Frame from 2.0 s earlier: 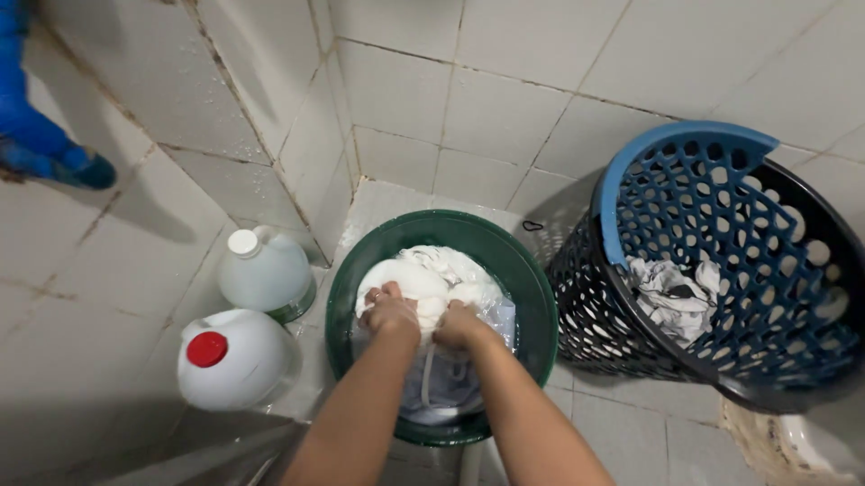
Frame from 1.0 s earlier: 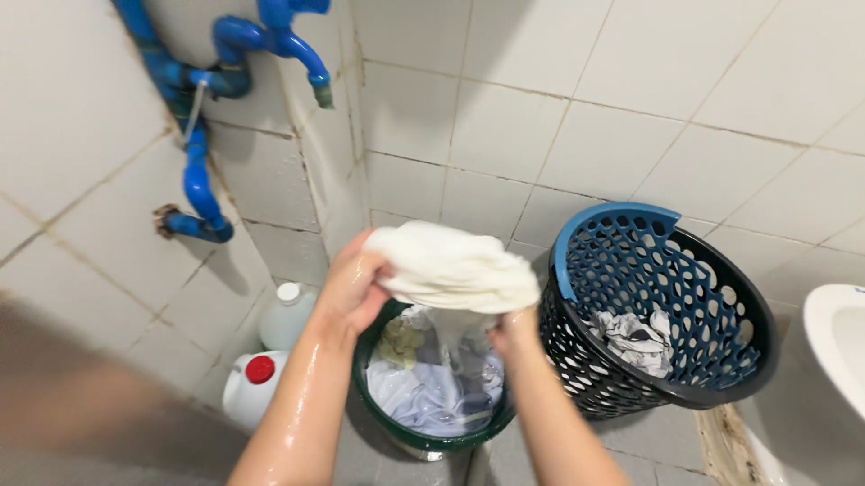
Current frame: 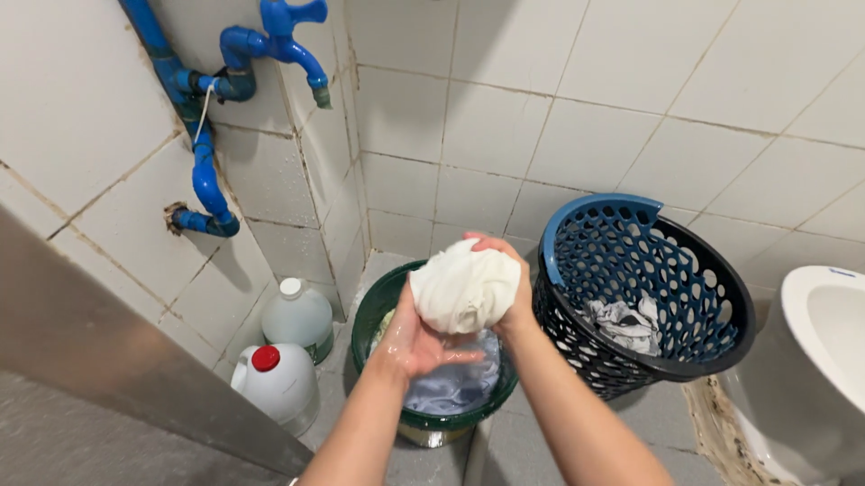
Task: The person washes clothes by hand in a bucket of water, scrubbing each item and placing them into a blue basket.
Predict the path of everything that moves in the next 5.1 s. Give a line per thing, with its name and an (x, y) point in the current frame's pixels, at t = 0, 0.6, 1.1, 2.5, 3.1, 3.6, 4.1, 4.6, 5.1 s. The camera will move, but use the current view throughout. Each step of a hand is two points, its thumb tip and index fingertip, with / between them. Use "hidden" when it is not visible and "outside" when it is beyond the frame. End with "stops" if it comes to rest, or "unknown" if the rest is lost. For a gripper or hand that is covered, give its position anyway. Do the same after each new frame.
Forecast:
cream white garment: (465, 288) (469, 273) (648, 230) (631, 325) stops
small yellow cloth: (383, 328) (383, 328) (396, 308) (430, 328) (410, 348) (437, 292) (450, 302) (483, 286) (564, 293)
white garment: hidden hidden (442, 298) (442, 298) (442, 298) (442, 298) (442, 298) (442, 298) (452, 318)
left hand: (430, 263)/(475, 270) (450, 260)/(466, 242) (432, 325)/(428, 317) (411, 297)/(426, 306) (417, 381)/(415, 354) (438, 311)/(429, 288) (453, 319)/(455, 307) (486, 316)/(480, 290) (454, 335)/(444, 332)
right hand: (485, 251)/(475, 244) (473, 241)/(459, 243) (642, 203)/(649, 188) (438, 313)/(448, 332) (425, 369)/(441, 351) (466, 284)/(440, 286) (437, 278)/(441, 284) (477, 259)/(476, 251) (527, 271)/(526, 265)

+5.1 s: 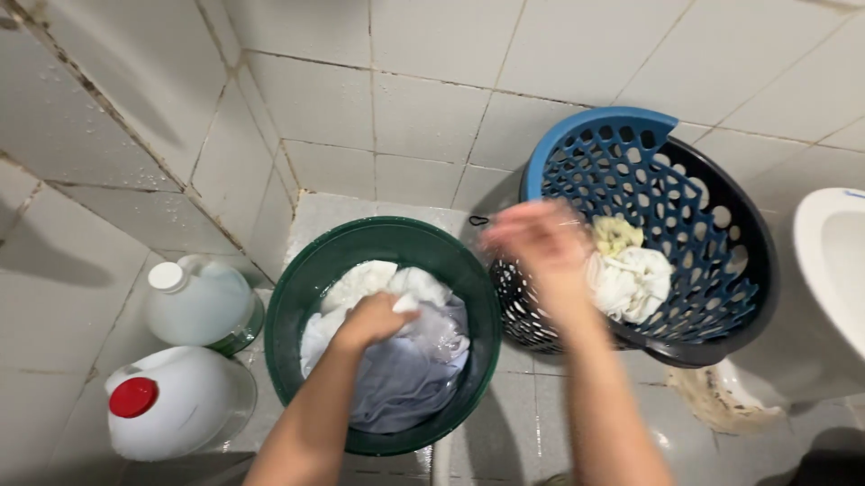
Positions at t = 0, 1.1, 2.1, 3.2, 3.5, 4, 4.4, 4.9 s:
white garment: (409, 293) (384, 323) (375, 301) (397, 260) (378, 254) (393, 239) (410, 247) (411, 223)
left hand: (414, 310)/(402, 303) (358, 280)/(372, 283) (293, 282)/(249, 268) (381, 218)/(399, 212) (272, 213)/(293, 179) (330, 261)/(340, 241) (378, 314)/(384, 280) (368, 203)/(370, 181)
right hand: (514, 239)/(511, 228) (410, 283)/(416, 274) (481, 290)/(458, 265) (373, 325)/(398, 259) (435, 267)/(431, 254) (460, 228)/(457, 199) (448, 196)/(433, 169) (450, 197)/(428, 191)

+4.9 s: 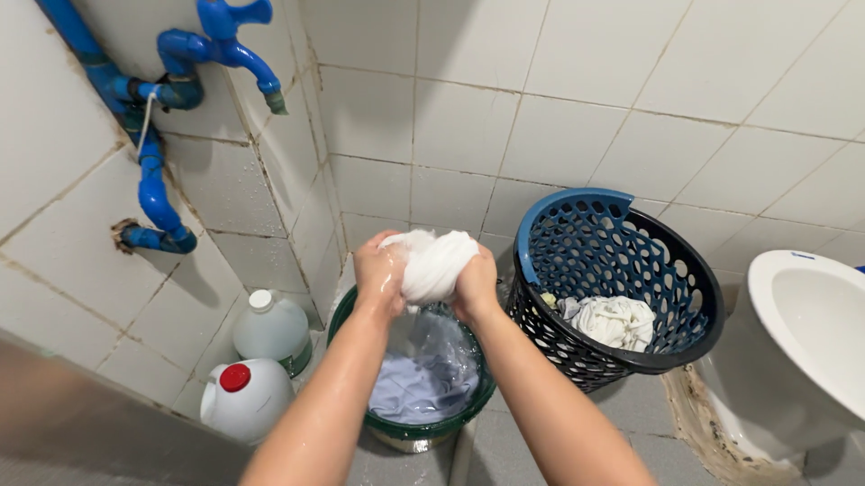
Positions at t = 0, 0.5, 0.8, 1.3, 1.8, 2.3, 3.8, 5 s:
white garment: (432, 265) (507, 254) (638, 259) (604, 310) stops
light blue shirt: (419, 382) (419, 382) (428, 386) (435, 304) (394, 314) (420, 339) (443, 265) (404, 289)
left hand: (407, 246)/(408, 233) (431, 269)/(415, 252) (401, 405)/(405, 388) (439, 250)/(439, 242) (389, 291)/(418, 295) (403, 329)/(387, 295) (448, 305)/(402, 273) (368, 273)/(409, 264)
right hand: (457, 241)/(443, 238) (548, 208)/(541, 207) (620, 273)/(645, 225) (429, 378)/(429, 343) (383, 320)/(381, 300) (444, 362)/(458, 323) (434, 186)/(438, 180) (417, 268)/(420, 257)

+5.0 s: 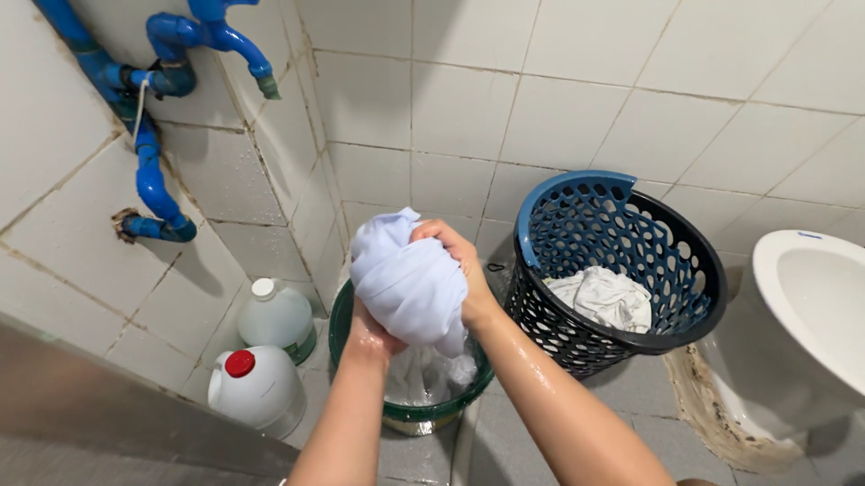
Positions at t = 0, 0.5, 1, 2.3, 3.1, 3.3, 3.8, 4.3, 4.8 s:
light blue shirt: (408, 281) (456, 248) (497, 238) (591, 286) stops
cream garment: (422, 375) (422, 375) (422, 375) (427, 336) (430, 274) (429, 307) (418, 312) stops
left hand: (373, 265)/(414, 256) (409, 228)/(417, 222) (441, 240)/(436, 229) (396, 339)/(381, 303) (391, 288)/(394, 255) (391, 313)/(372, 290) (407, 334)/(396, 320) (412, 299)/(407, 306) (411, 299)/(420, 305)
right hand: (421, 260)/(424, 248) (479, 225)/(463, 223) (558, 202)/(540, 204) (448, 376)/(453, 374) (487, 240)/(478, 210) (490, 270)/(510, 265) (423, 335)/(433, 329) (436, 312)/(443, 312) (409, 277)/(420, 296)

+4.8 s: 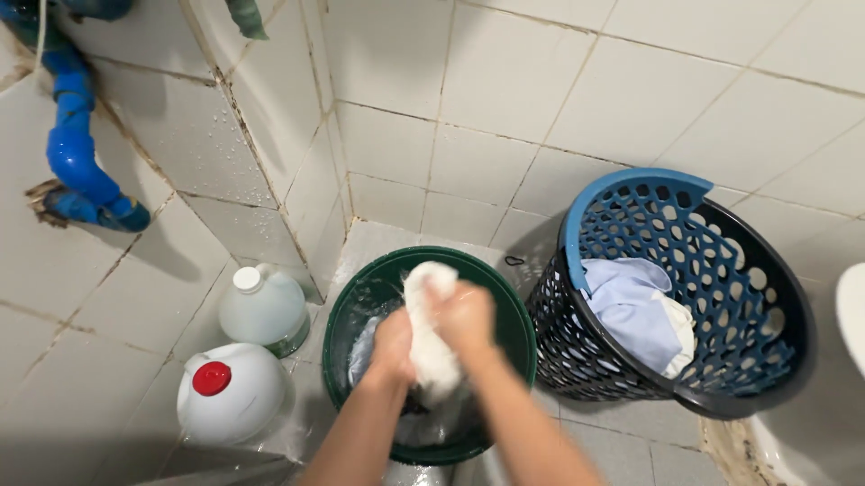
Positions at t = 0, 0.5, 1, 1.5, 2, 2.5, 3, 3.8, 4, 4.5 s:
cream garment: (431, 331) (439, 357) (424, 321) (435, 323) (499, 279) (453, 281) (482, 290) (566, 244) (733, 234) (706, 328)
pale bluish-white garment: (365, 351) (365, 351) (365, 351) (365, 351) (365, 351) (365, 351) (365, 351) (365, 351) (399, 375) (410, 363)
left hand: (422, 301)/(431, 309) (395, 300)/(426, 315) (403, 357)/(407, 310) (424, 357)/(402, 306) (444, 306)/(422, 276) (414, 314)/(413, 294) (411, 241)/(410, 223) (471, 290)/(458, 251) (409, 345)/(399, 310) (421, 327)/(426, 318)
right hand: (424, 283)/(435, 307) (480, 297)/(496, 304) (431, 351)/(439, 325) (461, 298)/(470, 297) (566, 269)/(589, 248) (538, 243)/(505, 230) (569, 252)/(545, 250) (649, 178)/(630, 183) (842, 180)/(847, 191) (516, 312)/(507, 283)

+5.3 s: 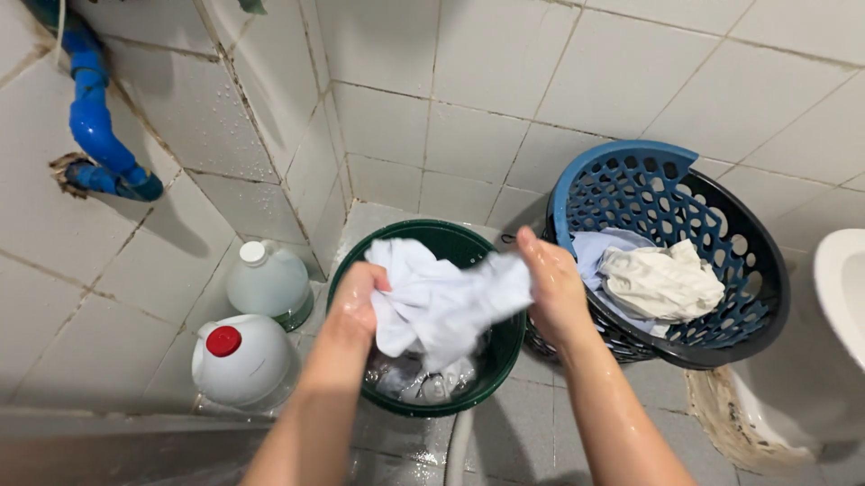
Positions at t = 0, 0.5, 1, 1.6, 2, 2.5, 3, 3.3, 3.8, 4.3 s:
pale bluish-white garment: (439, 300) (452, 288) (458, 330) (455, 318) (465, 315) (509, 312) (504, 269) (425, 319) hidden (525, 361)
left hand: (391, 278)/(409, 252) (396, 267)/(431, 233) (444, 290)/(455, 286) (420, 254)/(441, 254) (402, 330)/(409, 316) (426, 306)/(450, 306) (434, 215)/(475, 195) (354, 278)/(357, 277) (497, 306)/(434, 226) (425, 172)/(452, 172)
right hand: (519, 250)/(497, 260) (506, 263)/(488, 265) (474, 290)/(458, 299) (485, 324)/(497, 286) (543, 246)/(525, 238) (566, 226)/(557, 215) (432, 284)/(436, 266) (492, 269)/(477, 261) outside (473, 316)/(502, 254)

